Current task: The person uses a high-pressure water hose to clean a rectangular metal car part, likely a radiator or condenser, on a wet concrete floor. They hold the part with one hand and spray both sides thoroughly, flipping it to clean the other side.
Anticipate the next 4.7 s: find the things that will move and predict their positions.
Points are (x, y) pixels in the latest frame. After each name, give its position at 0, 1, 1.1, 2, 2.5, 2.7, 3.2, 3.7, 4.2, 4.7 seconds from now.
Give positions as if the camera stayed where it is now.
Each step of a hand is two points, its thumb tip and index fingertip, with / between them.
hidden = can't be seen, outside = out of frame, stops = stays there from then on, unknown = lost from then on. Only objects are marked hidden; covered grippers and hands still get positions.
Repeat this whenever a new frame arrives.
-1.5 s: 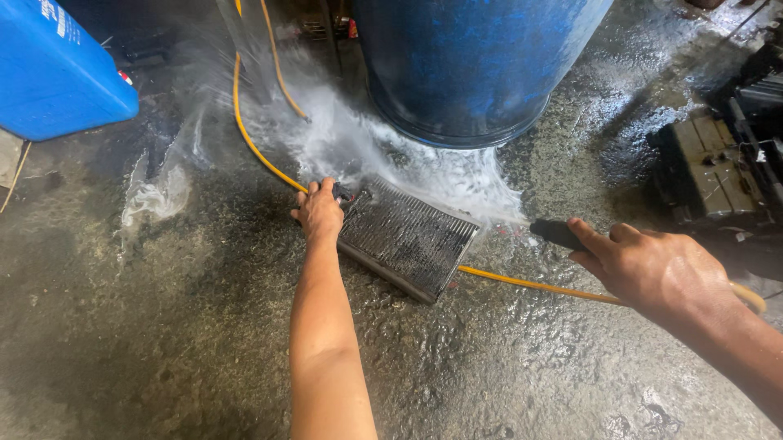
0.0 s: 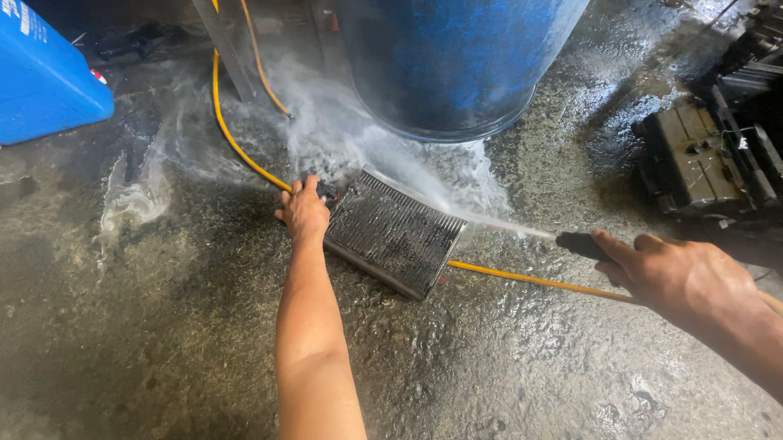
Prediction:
black spray nozzle with yellow hose: (587, 246) (603, 276) (600, 277) (589, 263) (575, 256) (581, 254) (573, 260) (562, 256) (563, 252) (577, 269)
right hand: (609, 274)/(599, 234) (636, 312)/(613, 263) (633, 315)/(615, 271) (618, 298)/(602, 254) (602, 288)/(586, 246) (604, 286)/(586, 242) (597, 292)/(577, 247) (587, 289)/(567, 243) (583, 281)/(563, 240) (598, 300)/(583, 258)

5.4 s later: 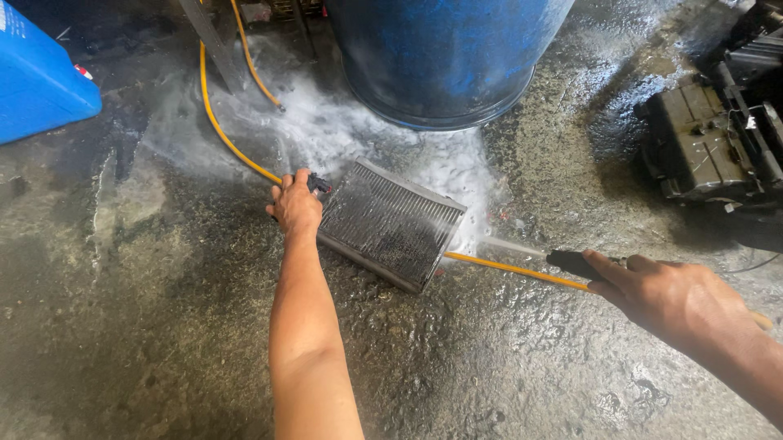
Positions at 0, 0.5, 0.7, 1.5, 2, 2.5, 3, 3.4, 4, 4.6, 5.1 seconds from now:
black spray nozzle with yellow hose: (577, 264) (573, 261) (570, 264) (571, 257) (562, 256) (554, 252) (577, 271) (574, 293) (573, 381) (593, 376) (604, 366)
right hand: (599, 296)/(581, 253) (595, 295)/(582, 252) (590, 296)/(573, 250) (598, 291)/(575, 243) (585, 285)/(563, 243) (578, 284)/(559, 238) (597, 303)/(582, 260) (596, 324)/(575, 279) outside/(599, 376) (630, 432)/(616, 369) (639, 429)/(630, 362)

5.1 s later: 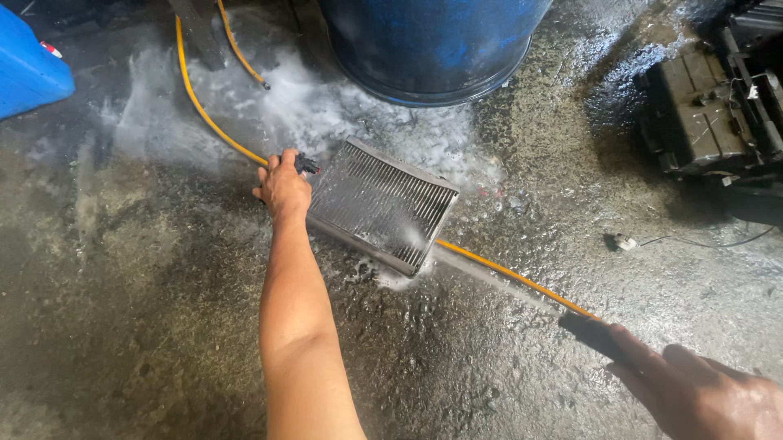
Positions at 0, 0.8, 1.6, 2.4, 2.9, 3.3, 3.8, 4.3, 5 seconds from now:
black spray nozzle with yellow hose: (597, 336) (604, 337) (609, 328) (665, 325) (657, 404) (664, 420) (690, 386) (672, 391) (657, 392)
right hand: (630, 395)/(622, 331) (628, 379)/(620, 320) (629, 364)/(627, 314) (684, 358)/(696, 318) (667, 406)/(669, 356) (673, 409)/(675, 358) (675, 409)/(678, 359) (674, 408)/(676, 358) (656, 403)/(659, 354)

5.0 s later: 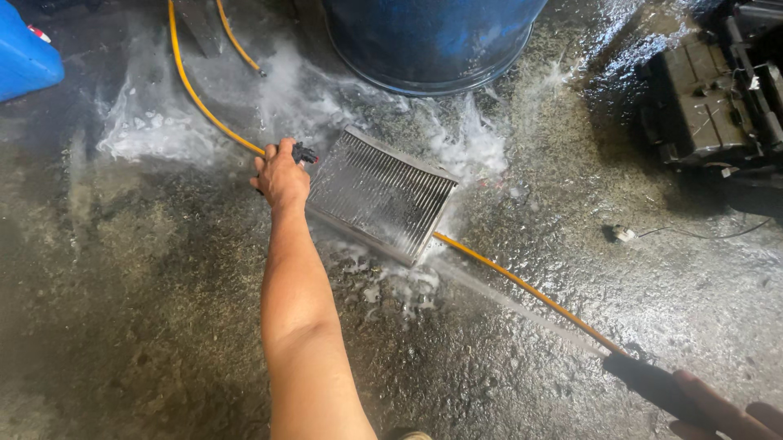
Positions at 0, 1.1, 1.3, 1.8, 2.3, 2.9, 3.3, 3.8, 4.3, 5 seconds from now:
black spray nozzle with yellow hose: (652, 384) (574, 278) (562, 256) (569, 260) (548, 260) (515, 250) (507, 245) (516, 245) (551, 268) (582, 262)
right hand: (651, 394)/(655, 345) (604, 315)/(585, 267) (589, 290)/(575, 239) (594, 291)/(577, 246) (586, 298)/(562, 245) (543, 286)/(526, 234) (530, 280)/(512, 225) (545, 282)/(528, 229) (578, 300)/(556, 250) (604, 291)/(595, 250)

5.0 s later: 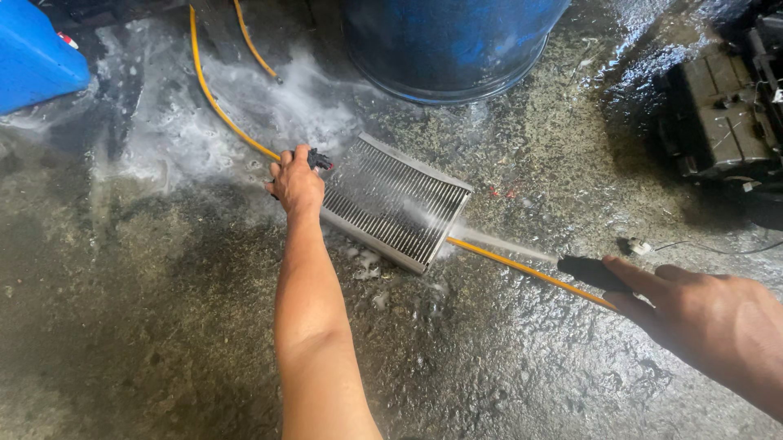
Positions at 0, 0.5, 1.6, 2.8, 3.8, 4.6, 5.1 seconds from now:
black spray nozzle with yellow hose: (597, 274) (591, 279) (589, 273) (575, 273) (582, 272) (595, 258) (595, 252)
right hand: (619, 304)/(610, 262) (615, 313)/(600, 265) (611, 306)/(597, 260) (605, 307)/(585, 259) (605, 305)/(591, 256) (616, 287)/(615, 245) (612, 279)/(613, 239)

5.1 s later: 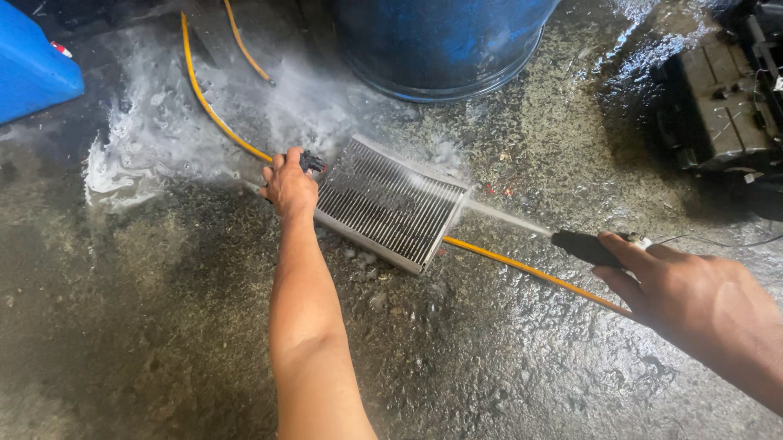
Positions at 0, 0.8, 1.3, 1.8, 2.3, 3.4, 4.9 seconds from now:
black spray nozzle with yellow hose: (590, 248) (582, 255) (581, 253) (574, 255) (570, 246) (556, 232) (579, 251)
right hand: (606, 276)/(607, 235) (607, 287)/(599, 244) (602, 286)/(596, 241) (599, 288)/(585, 239) (593, 278)/(581, 230) (570, 253)/(555, 214) (592, 271)/(592, 228)

